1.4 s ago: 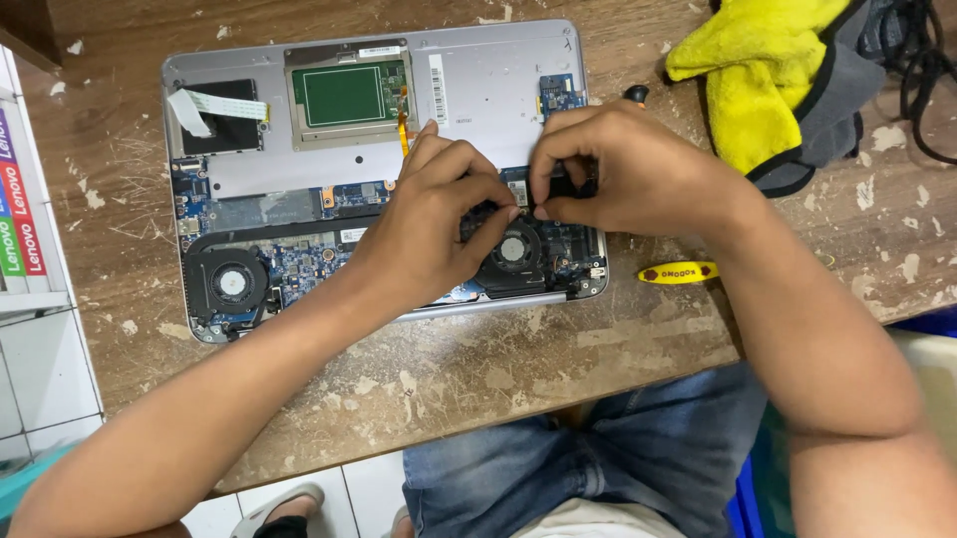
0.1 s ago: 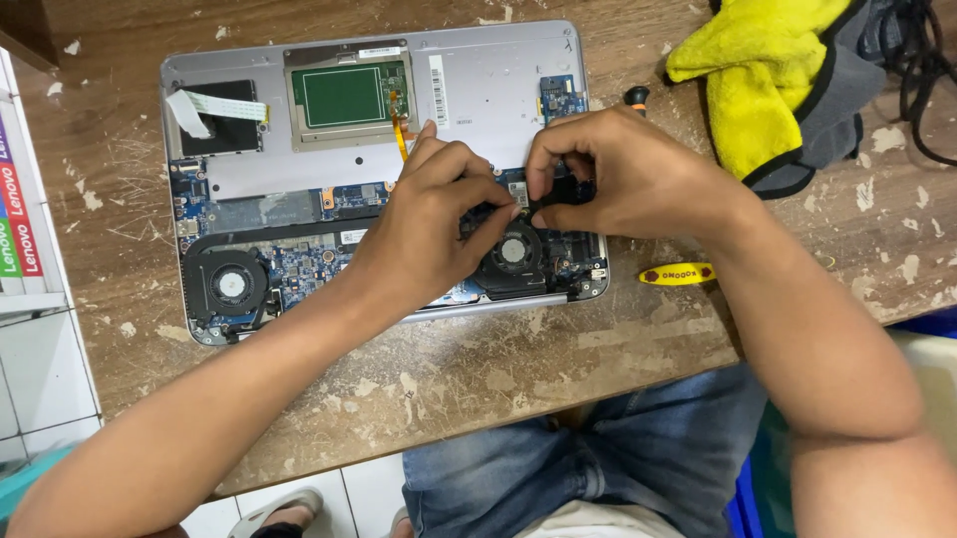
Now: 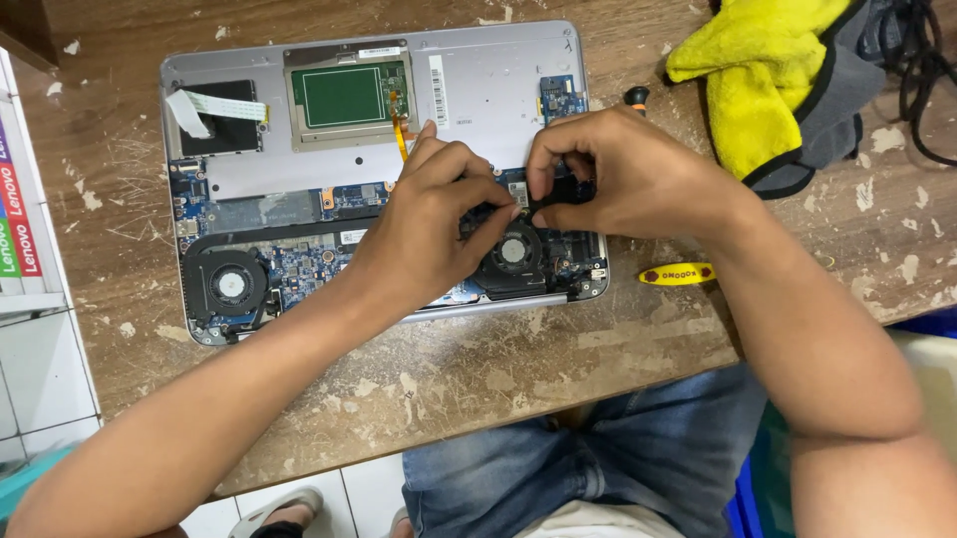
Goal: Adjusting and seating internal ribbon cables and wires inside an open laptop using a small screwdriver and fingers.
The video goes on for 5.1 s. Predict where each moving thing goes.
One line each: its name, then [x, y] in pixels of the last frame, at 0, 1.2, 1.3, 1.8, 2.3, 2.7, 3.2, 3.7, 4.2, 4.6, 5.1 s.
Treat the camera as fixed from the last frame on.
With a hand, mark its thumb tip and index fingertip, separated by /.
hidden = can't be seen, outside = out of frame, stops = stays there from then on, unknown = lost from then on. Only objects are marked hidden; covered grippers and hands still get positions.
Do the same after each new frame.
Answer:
right hand: [539, 224]/[539, 207] [538, 222]/[541, 206] [539, 222]/[543, 208] [535, 227]/[542, 207] [537, 223]/[543, 207] [545, 217]/[532, 220] [546, 204]/[548, 206] [547, 213]/[545, 219] [546, 213]/[542, 221] [540, 209]/[546, 213] [533, 195]/[537, 188]

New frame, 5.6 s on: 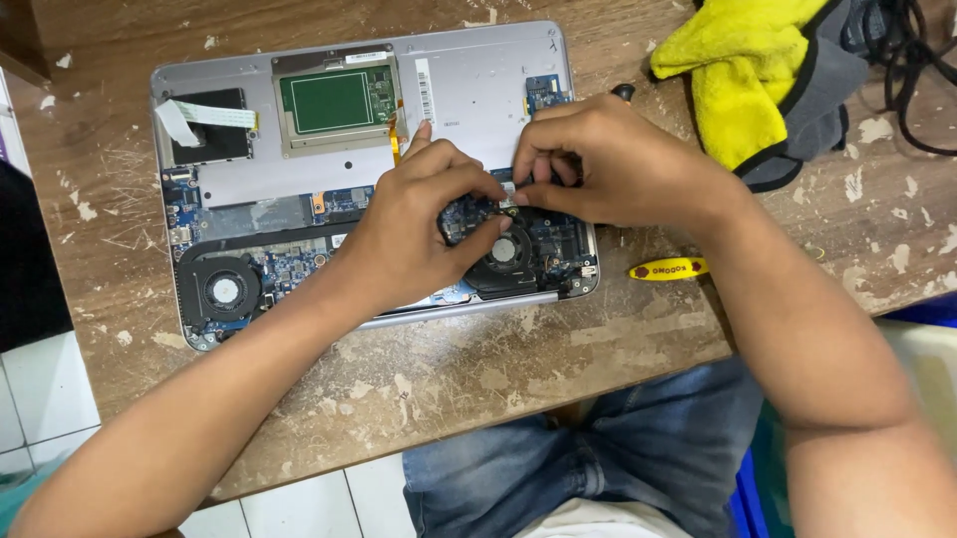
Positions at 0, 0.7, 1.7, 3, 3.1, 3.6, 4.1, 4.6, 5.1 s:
yellow toothbrush: [694, 267] [694, 267] [706, 269] [586, 124] [574, 141] [590, 135] [600, 147] [588, 133] [593, 121]
left hand: [507, 225]/[500, 205] [503, 223]/[488, 202] [521, 273]/[541, 195] [517, 283]/[495, 117] [517, 282]/[495, 118] [515, 280]/[506, 139] [513, 277]/[516, 173] [516, 274]/[517, 181] [515, 273]/[517, 181]
right hand: [519, 199]/[521, 190] [520, 204]/[523, 188] [678, 278]/[701, 265] [547, 144]/[574, 134] [541, 151]/[574, 138] [558, 145]/[612, 136] [572, 155]/[628, 145] [552, 139]/[605, 133] [559, 130]/[617, 125]

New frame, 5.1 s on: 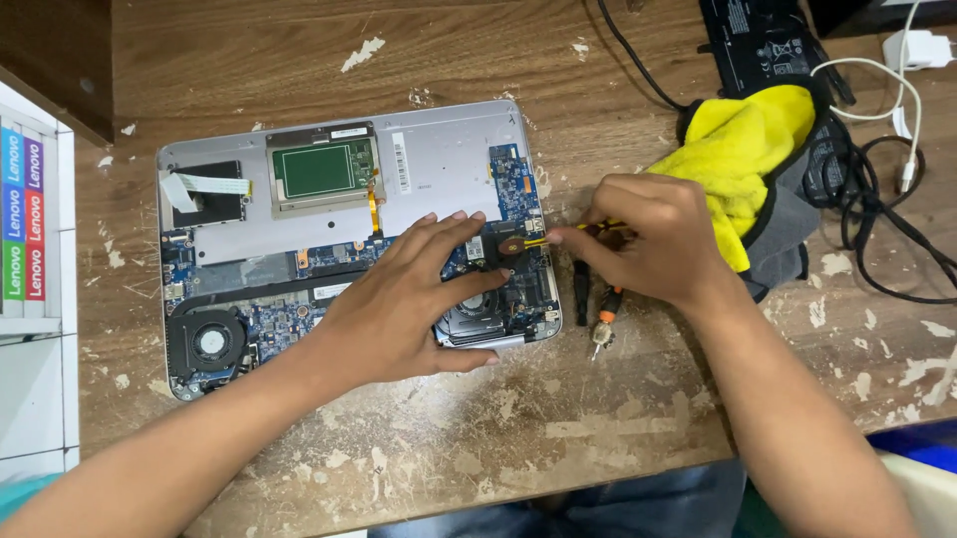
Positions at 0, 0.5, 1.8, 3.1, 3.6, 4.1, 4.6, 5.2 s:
yellow toothbrush: [576, 233] [573, 238] [577, 227] [551, 257] [542, 268] [533, 274] [525, 281] [566, 248]
left hand: [492, 361]/[503, 277] [492, 362]/[503, 278] [489, 368]/[501, 283] [485, 397]/[501, 307] [453, 324]/[469, 269] [432, 300]/[468, 252] [436, 300]/[477, 273] [437, 293]/[475, 279]
right hand: [544, 238]/[596, 240] [539, 241]/[590, 240] [546, 233]/[596, 234] [516, 262]/[566, 261] [509, 270]/[562, 266] [504, 279]/[558, 273] [497, 284]/[543, 274] [541, 243]/[583, 249]

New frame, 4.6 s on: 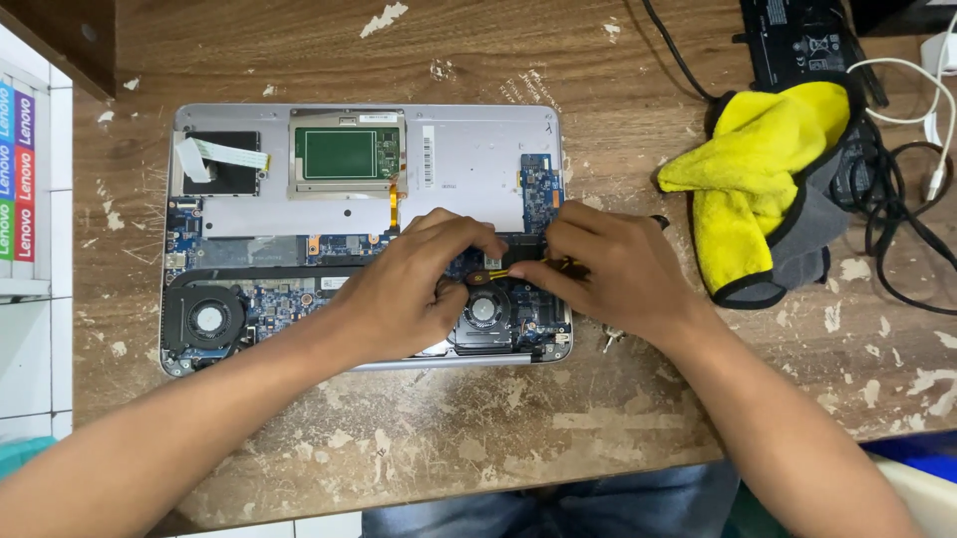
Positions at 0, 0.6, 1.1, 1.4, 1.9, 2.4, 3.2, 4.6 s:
yellow toothbrush: [544, 269] [588, 237] [582, 241] [578, 247] [575, 244] [580, 251] [610, 215] [612, 236]
left hand: [450, 283]/[495, 258] [451, 276]/[492, 264] [455, 281]/[477, 289] [457, 282]/[483, 286] [456, 280]/[480, 277] [458, 270]/[480, 272] [484, 255]/[516, 221] [489, 274]/[518, 249]
right hand: [515, 270]/[563, 263] [561, 231]/[605, 240] [558, 229]/[603, 238] [553, 239]/[594, 241] [551, 238]/[584, 234] [552, 242]/[571, 232] [581, 209]/[604, 202] [581, 235]/[629, 234]

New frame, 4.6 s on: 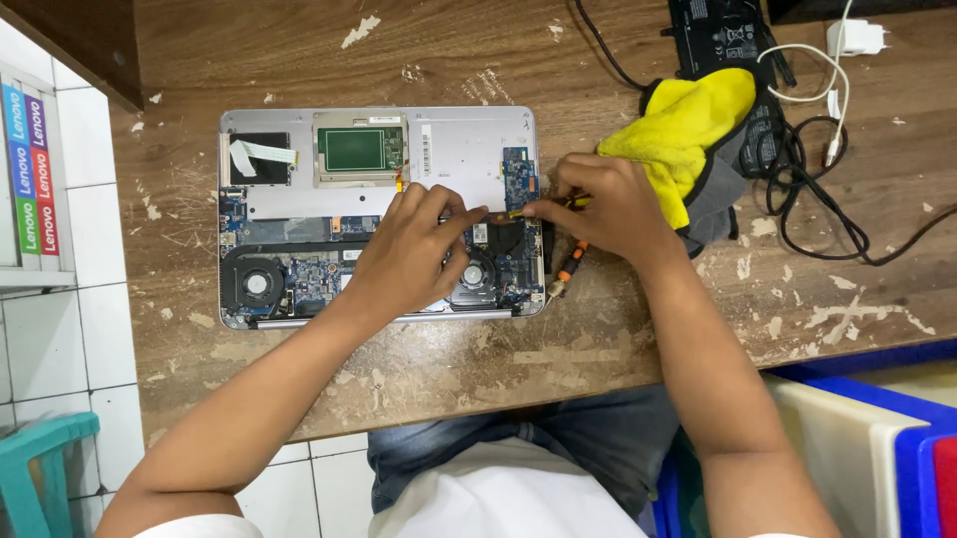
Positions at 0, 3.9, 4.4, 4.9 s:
left hand: [455, 242]/[478, 221] [481, 253]/[498, 228] stops

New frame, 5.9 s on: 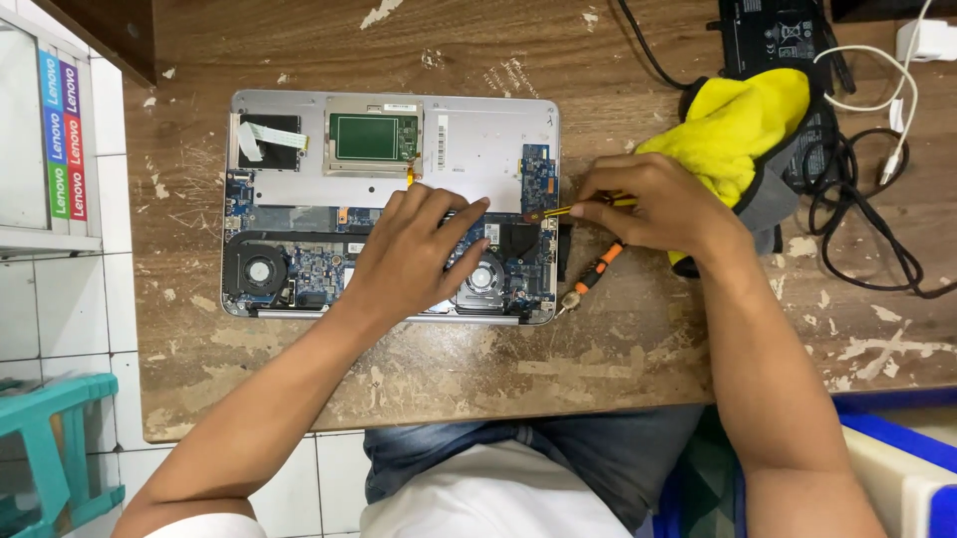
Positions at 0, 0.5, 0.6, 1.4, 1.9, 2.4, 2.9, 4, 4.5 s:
yellow toothbrush: [589, 206] [586, 211] [585, 213] [576, 204] [577, 203] [570, 204] [571, 206] [554, 206] [549, 209]
left hand: [482, 243]/[485, 211] [481, 242]/[483, 213] [481, 242]/[484, 214] [476, 251]/[483, 224] [478, 251]/[482, 225] [479, 251]/[480, 221] [480, 252]/[481, 217] [467, 256]/[473, 195] [467, 257]/[476, 221]
right hand: [576, 209]/[577, 214] [570, 213]/[580, 218] [568, 213]/[579, 217] [558, 204]/[570, 212] [555, 211]/[571, 211] [560, 210]/[571, 213] [556, 212]/[582, 222] [544, 215]/[556, 216] [536, 215]/[548, 217]

